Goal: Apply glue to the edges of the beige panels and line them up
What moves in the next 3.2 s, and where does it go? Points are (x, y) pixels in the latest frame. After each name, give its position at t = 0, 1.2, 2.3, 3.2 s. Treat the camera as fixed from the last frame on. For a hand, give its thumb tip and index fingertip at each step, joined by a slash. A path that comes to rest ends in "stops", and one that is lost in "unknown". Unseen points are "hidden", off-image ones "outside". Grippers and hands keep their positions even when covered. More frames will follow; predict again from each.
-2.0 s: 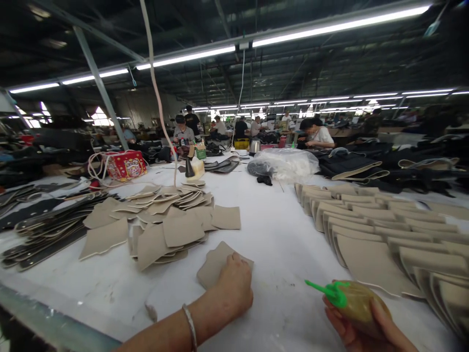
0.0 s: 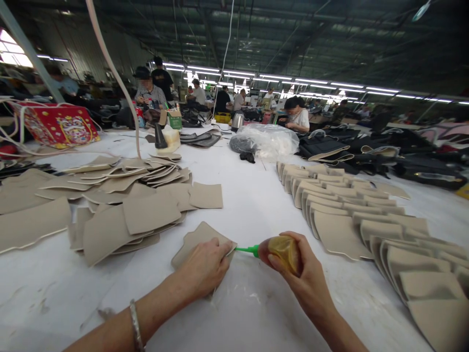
glue bottle with green nozzle: (279, 253) (277, 267) (280, 281) (279, 275)
right hand: (272, 253)/(281, 238) (270, 271)/(277, 254) (274, 285)/(279, 259) (274, 276)/(278, 256)

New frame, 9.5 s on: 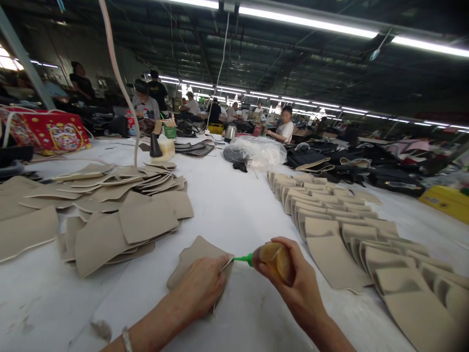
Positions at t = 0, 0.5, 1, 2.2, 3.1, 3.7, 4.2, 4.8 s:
glue bottle with green nozzle: (273, 261) (276, 265) (280, 273) (280, 279) (279, 292) (283, 270) (281, 278) (282, 267)
right hand: (263, 263)/(273, 244) (269, 270)/(278, 248) (275, 274)/(279, 253) (279, 285)/(281, 266) (275, 296)/(275, 271) (280, 276)/(285, 256) (276, 279)/(280, 256) (277, 273)/(284, 252)

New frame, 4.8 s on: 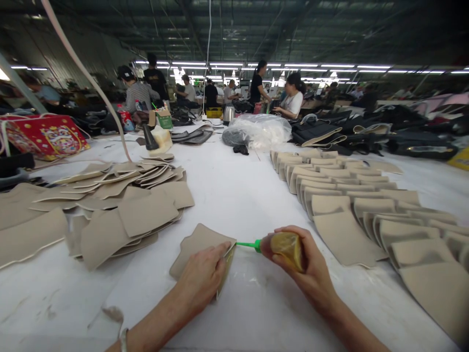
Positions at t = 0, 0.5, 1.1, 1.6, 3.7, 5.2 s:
glue bottle with green nozzle: (283, 249) (280, 273) (278, 287) (282, 273) outside hidden
beige panel: (202, 255) (203, 256) (203, 258) (203, 257) (347, 260) hidden
left hand: (222, 257)/(233, 245) (221, 257)/(231, 242) (220, 258)/(230, 242) (221, 257)/(230, 242) (337, 273)/(330, 265) unknown
right hand: (277, 256)/(284, 234) (277, 271)/(281, 249) (277, 285)/(279, 261) (279, 278)/(283, 255) outside unknown

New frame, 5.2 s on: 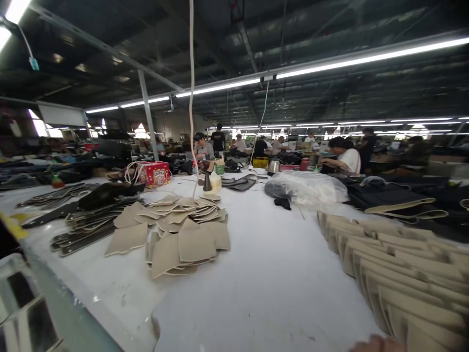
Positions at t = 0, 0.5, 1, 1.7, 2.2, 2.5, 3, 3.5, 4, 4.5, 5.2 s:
glue bottle with green nozzle: hidden hidden hidden outside outside outside (314, 331) (317, 332) (320, 330) (324, 334) outside
beige panel: (196, 242) (197, 244) (264, 316) (245, 328) (239, 309) (237, 303) stops

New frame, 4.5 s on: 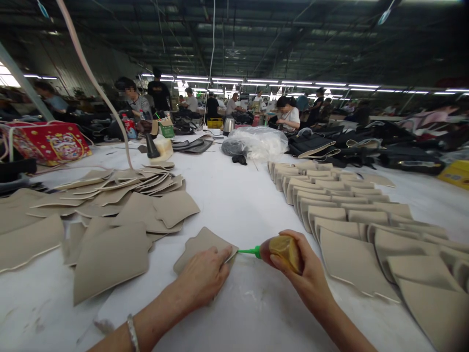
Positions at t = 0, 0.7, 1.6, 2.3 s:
glue bottle with green nozzle: (281, 253) (279, 269) (279, 280) (278, 269)
right hand: (274, 254)/(282, 237) (273, 271)/(279, 252) (274, 287)/(279, 264) (271, 273)/(280, 252)

